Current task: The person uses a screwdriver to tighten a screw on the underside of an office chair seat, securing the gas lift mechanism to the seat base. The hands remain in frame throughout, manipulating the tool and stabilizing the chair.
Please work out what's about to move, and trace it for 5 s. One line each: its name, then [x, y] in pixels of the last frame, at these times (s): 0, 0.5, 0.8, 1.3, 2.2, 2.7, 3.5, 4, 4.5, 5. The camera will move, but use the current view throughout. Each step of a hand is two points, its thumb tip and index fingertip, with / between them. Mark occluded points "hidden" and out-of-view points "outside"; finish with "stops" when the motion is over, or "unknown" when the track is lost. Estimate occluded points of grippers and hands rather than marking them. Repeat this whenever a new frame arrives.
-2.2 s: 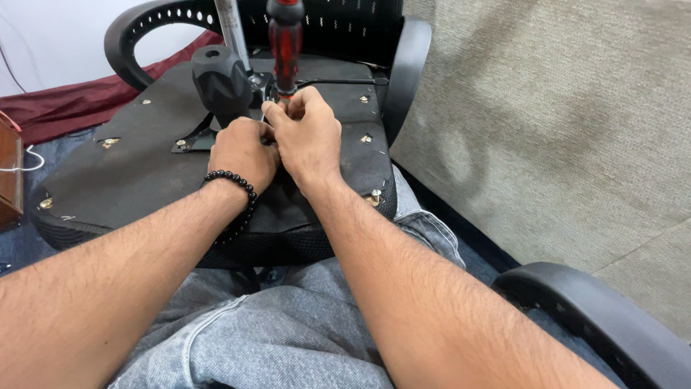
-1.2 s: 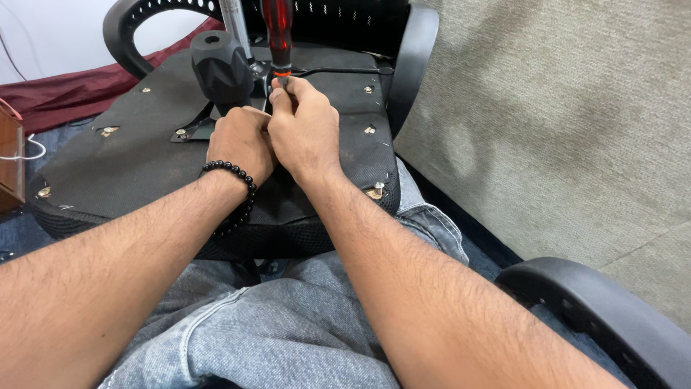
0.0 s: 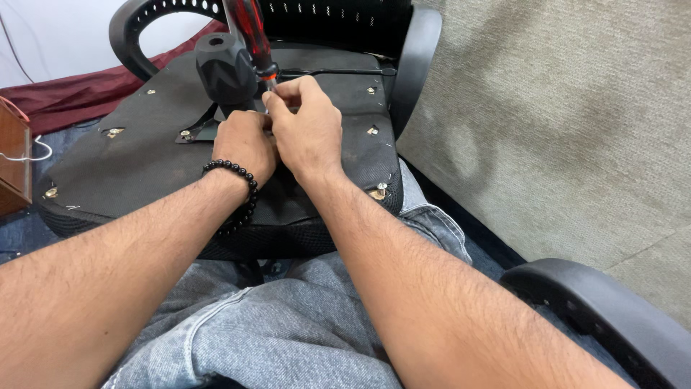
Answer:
red and black screwdriver: [260, 54] [278, 50] [292, 50] [284, 50] [285, 53] [276, 55] [271, 55] [272, 50] [272, 49] [282, 48]
right hand: [270, 95]/[278, 95] [280, 92]/[281, 94] [284, 95]/[296, 98] [282, 91]/[290, 93] [279, 95]/[288, 99] [276, 98]/[286, 101] [272, 102]/[278, 104] [275, 100]/[283, 103] [284, 96]/[281, 85] [283, 92]/[285, 95]

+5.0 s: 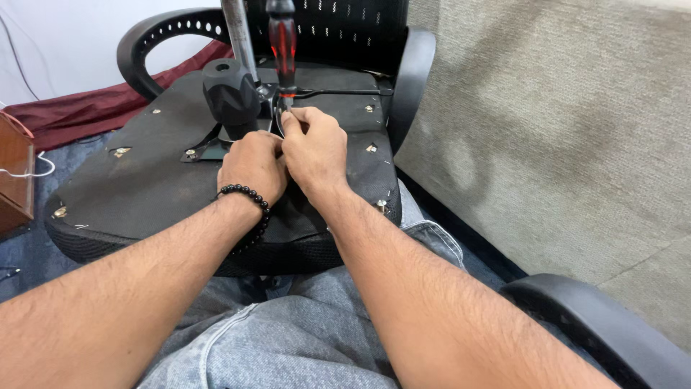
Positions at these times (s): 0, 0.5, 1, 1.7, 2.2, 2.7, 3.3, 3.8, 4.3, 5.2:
red and black screwdriver: [286, 72] [281, 73] [290, 73] [286, 78] [297, 74] [320, 72] [309, 76] [282, 80] [292, 70] hidden
right hand: [287, 113]/[288, 115] [284, 114]/[287, 114] [289, 115]/[289, 115] [281, 114]/[291, 119] [293, 112]/[295, 115] [303, 110]/[302, 119] [291, 108]/[296, 119] [278, 111]/[284, 112] [265, 44]/[271, 85] [232, 90]/[254, 116]

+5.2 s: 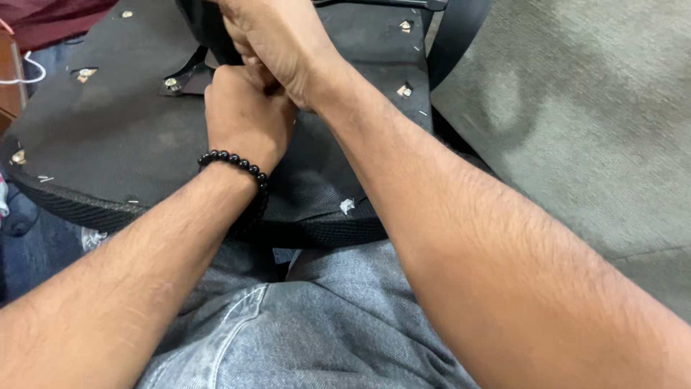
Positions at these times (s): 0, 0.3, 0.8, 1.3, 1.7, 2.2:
red and black screwdriver: hidden hidden hidden hidden [272, 11] [254, 4]
left hand: [292, 84]/[293, 85] [288, 79]/[293, 71] [297, 75]/[284, 78] [283, 86]/[274, 73] [280, 94]/[263, 93] [275, 84]/[267, 84]
right hand: outside/[241, 27] outside/[258, 25] outside/[265, 20] outside/[210, 7] [240, 16]/[270, 7] [256, 43]/[279, 43]

